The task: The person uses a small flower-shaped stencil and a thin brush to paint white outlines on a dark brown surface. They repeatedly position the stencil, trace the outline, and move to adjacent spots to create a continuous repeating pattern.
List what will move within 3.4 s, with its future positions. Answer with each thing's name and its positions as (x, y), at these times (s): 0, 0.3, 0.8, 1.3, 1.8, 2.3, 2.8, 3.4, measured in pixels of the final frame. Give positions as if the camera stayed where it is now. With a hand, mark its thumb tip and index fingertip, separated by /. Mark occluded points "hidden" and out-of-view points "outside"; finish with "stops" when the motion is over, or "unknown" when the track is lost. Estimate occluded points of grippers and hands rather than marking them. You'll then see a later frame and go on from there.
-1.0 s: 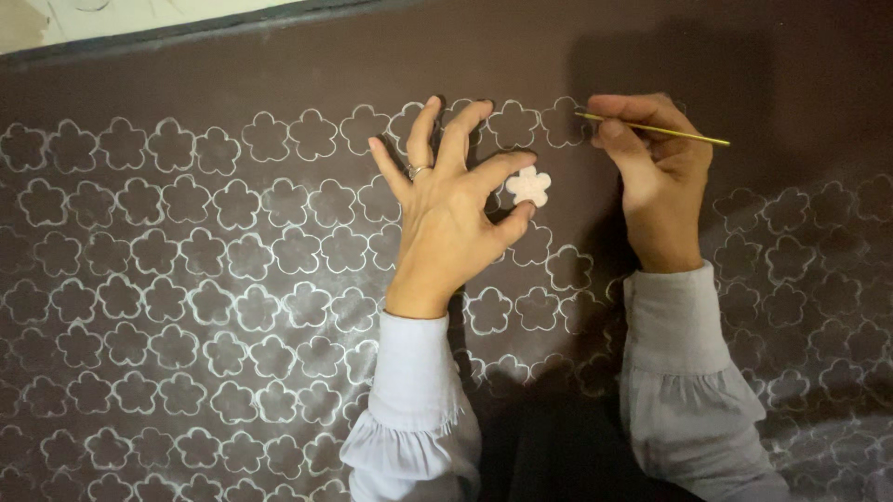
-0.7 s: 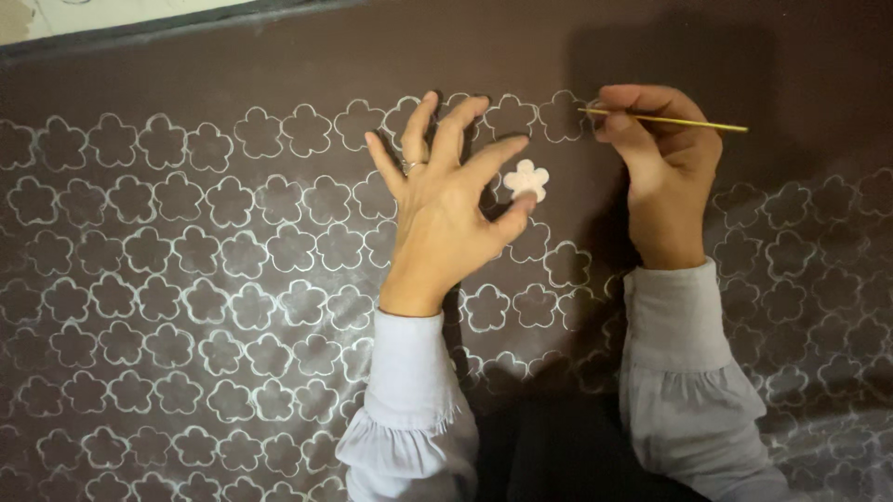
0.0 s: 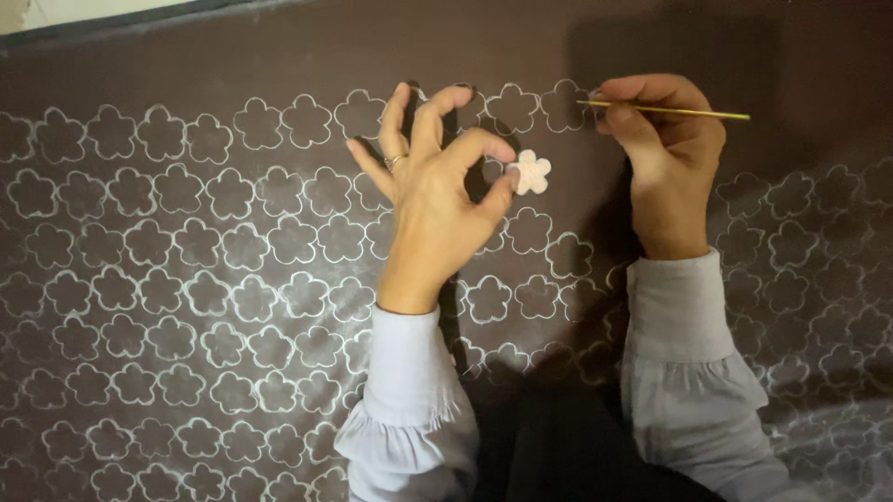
thin yellow paintbrush: (663, 110) (658, 110) (655, 110) (654, 112) (660, 109) (635, 126) (594, 141) (585, 144)
left hand: (517, 180)/(509, 163) (523, 207)/(533, 163) (517, 211)/(532, 170) (518, 210)/(531, 169) (519, 192)/(517, 154) (525, 183)/(507, 160) (520, 183)/(504, 182) (523, 183)/(516, 183)
right hand: (618, 107)/(618, 90) (609, 107)/(606, 93) (605, 108)/(605, 94) (604, 107)/(601, 94) (614, 105)/(612, 90) (583, 130)/(589, 125) (550, 160)/(548, 162) (548, 158)/(543, 163)

